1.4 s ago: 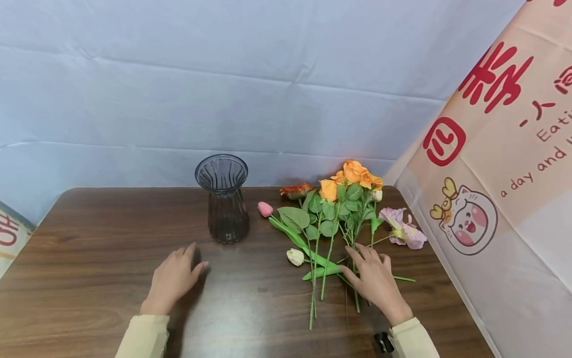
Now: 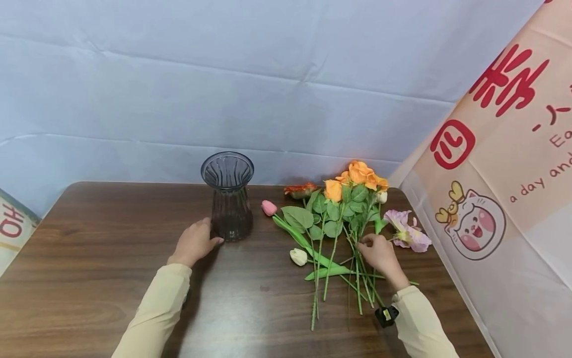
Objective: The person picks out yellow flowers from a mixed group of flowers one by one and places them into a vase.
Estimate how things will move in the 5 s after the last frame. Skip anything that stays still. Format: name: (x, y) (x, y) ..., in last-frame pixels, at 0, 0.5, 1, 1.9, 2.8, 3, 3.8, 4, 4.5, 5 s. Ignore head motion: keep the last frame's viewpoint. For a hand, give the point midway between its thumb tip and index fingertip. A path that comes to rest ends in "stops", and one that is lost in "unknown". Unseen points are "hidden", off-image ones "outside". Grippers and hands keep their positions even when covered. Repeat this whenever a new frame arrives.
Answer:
yellow-orange carnation: (368, 212) (368, 211) (369, 211) (379, 212) (377, 209) (379, 206) (370, 179) (370, 167) (369, 146) (368, 127)
right hand: (364, 244) (365, 243) (366, 240) (373, 236) (363, 227) (361, 223) (346, 192) (344, 182) (338, 159) (334, 137)

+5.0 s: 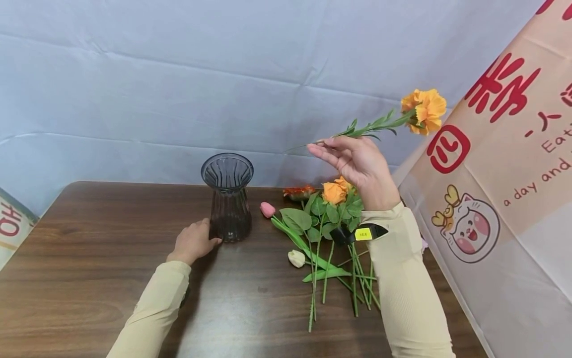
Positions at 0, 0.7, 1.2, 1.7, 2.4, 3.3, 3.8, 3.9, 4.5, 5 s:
yellow-orange carnation: (366, 130) (357, 125) (343, 126) (321, 135) (295, 147) (269, 162) (259, 168) stops
right hand: (333, 140) (316, 139) (301, 149) (282, 161) (271, 177) (290, 184) (312, 185) (317, 186) (342, 206) (345, 229)

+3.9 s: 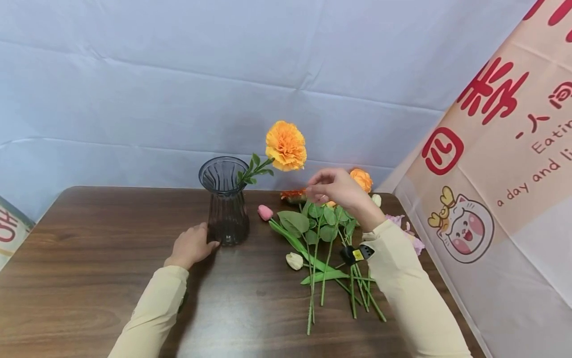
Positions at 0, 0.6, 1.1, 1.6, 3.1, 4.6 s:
right hand: (314, 188) (339, 208) (343, 231) (340, 236) (345, 235) (350, 229)

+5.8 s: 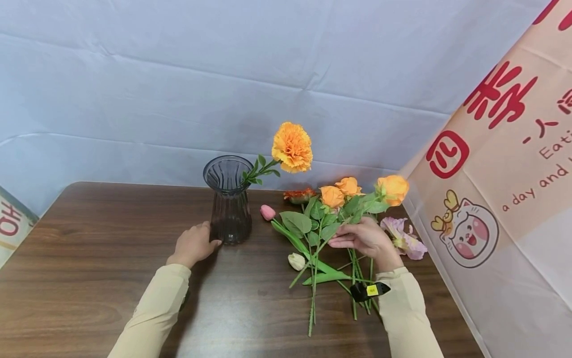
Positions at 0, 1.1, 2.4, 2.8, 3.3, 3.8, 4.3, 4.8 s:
large yellow-orange rose: (346, 222) (340, 222) (336, 199) (330, 189) (326, 179) (323, 171) (323, 167) (325, 164)
right hand: (343, 231) (340, 227) (337, 200) (333, 190) (328, 180) (326, 172) (326, 167) (319, 165)

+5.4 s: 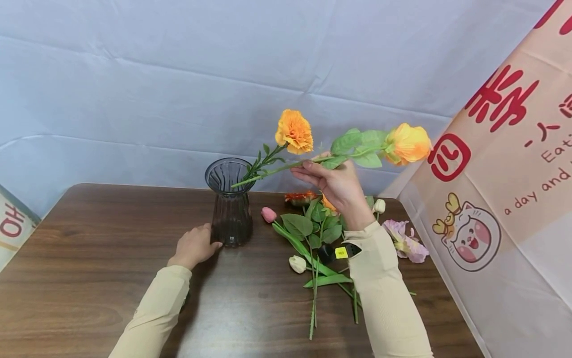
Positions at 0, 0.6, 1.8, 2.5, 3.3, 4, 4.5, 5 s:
large yellow-orange rose: (327, 158) (325, 147) (302, 152) (287, 162) (283, 165) stops
right hand: (312, 163) (300, 158) (275, 172) (266, 180) (273, 188) (293, 196) (323, 210) (331, 235)

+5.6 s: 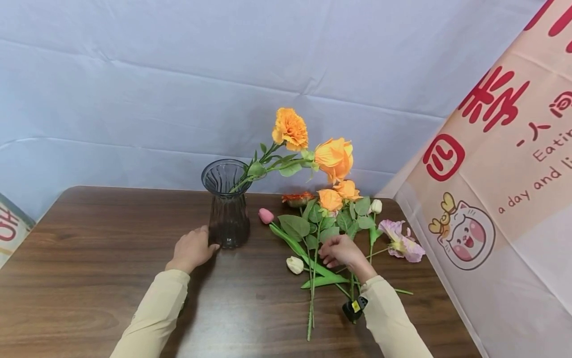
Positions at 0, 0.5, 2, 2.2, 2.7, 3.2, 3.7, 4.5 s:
small yellow-orange rose: (317, 244) (317, 243) (319, 242) (320, 241) (324, 239) (328, 237) (333, 233) (340, 227)
right hand: (327, 251) (323, 253) (324, 255) (325, 254) (328, 251) (333, 251) (337, 246) (342, 238)

